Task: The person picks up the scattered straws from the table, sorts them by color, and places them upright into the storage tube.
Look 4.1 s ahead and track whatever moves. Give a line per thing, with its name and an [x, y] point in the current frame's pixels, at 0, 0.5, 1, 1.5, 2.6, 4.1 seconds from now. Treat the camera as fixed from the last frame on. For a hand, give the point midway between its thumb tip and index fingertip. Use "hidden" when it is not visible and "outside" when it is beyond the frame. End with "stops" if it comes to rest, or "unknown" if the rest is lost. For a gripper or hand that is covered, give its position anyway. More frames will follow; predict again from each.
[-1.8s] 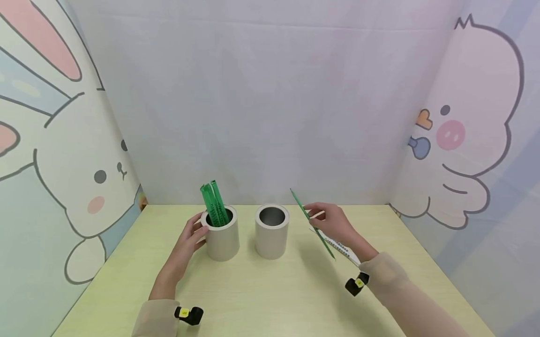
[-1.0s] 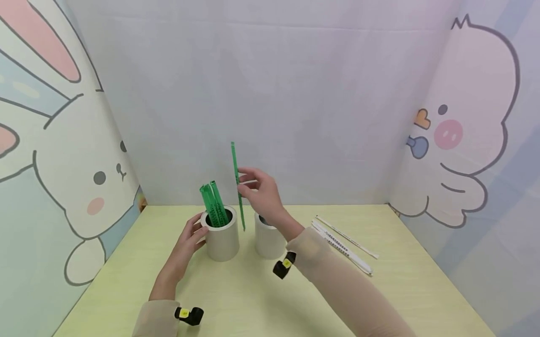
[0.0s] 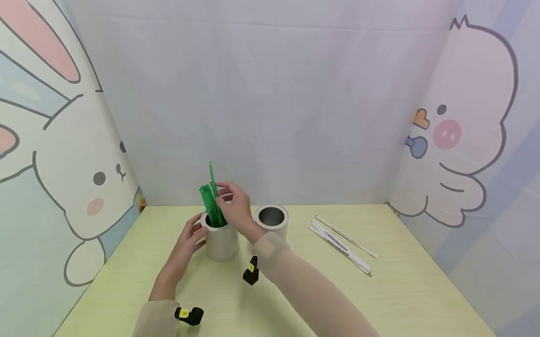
right hand: [214, 190] [224, 192] [267, 192] [313, 199] [339, 212] [345, 235]

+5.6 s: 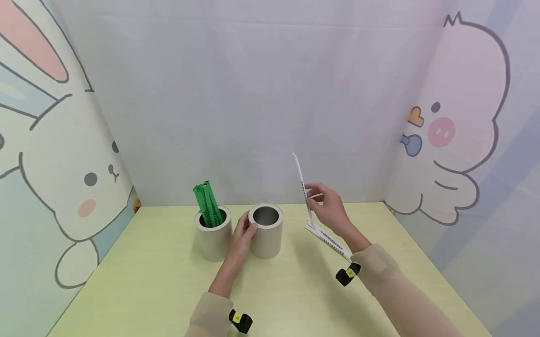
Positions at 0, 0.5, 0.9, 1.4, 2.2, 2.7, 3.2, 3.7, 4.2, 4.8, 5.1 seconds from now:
white wrapped straw: [304, 191] [286, 178] [276, 178] [270, 189] [265, 204] stops
white wrapped straw: [333, 248] [333, 248] [333, 248] [333, 248] [333, 248] [333, 248] [334, 248] [333, 247] [328, 239] [291, 199] [277, 180]
right hand: [306, 194] [286, 180] [275, 181] [269, 191] [298, 202] [324, 233] [327, 244] [327, 244] [318, 227] [290, 192] [278, 175]

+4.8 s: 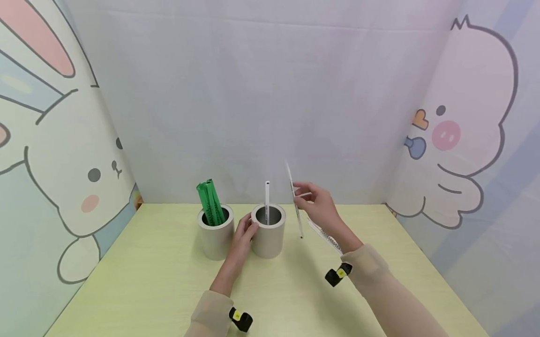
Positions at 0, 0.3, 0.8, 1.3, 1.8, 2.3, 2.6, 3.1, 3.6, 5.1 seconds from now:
white wrapped straw: [294, 199] [281, 180] [271, 184] [268, 194] [259, 207] stops
white wrapped straw: [336, 246] [336, 246] [336, 246] [336, 246] [336, 246] [336, 246] [336, 246] [335, 247] [334, 247] [267, 175]
right hand: [294, 193] [282, 175] [271, 178] [268, 192] [283, 193] [316, 220] [325, 234] [332, 243] [329, 240] [267, 173]

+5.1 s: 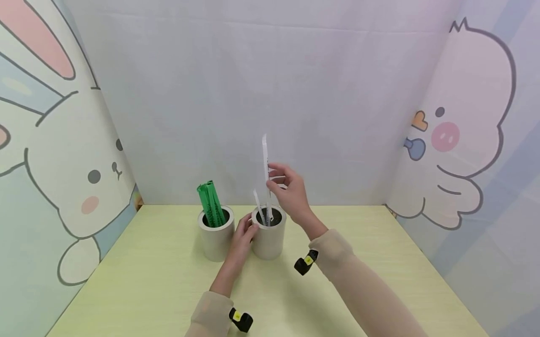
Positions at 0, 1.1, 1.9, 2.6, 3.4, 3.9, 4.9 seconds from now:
white wrapped straw: [267, 176] [262, 203] stops
white wrapped straw: [338, 244] [338, 244] [338, 244] [337, 243] [332, 235] [310, 210] [273, 173]
right hand: [267, 174] [272, 192] [326, 224] [333, 241] [329, 231] [310, 207] [273, 172]

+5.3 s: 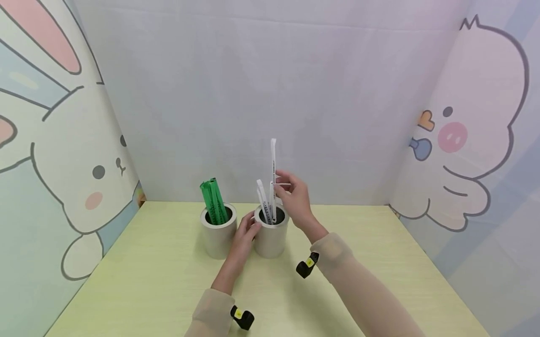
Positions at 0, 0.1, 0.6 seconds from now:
white wrapped straw: [274, 181] [273, 184] [267, 201]

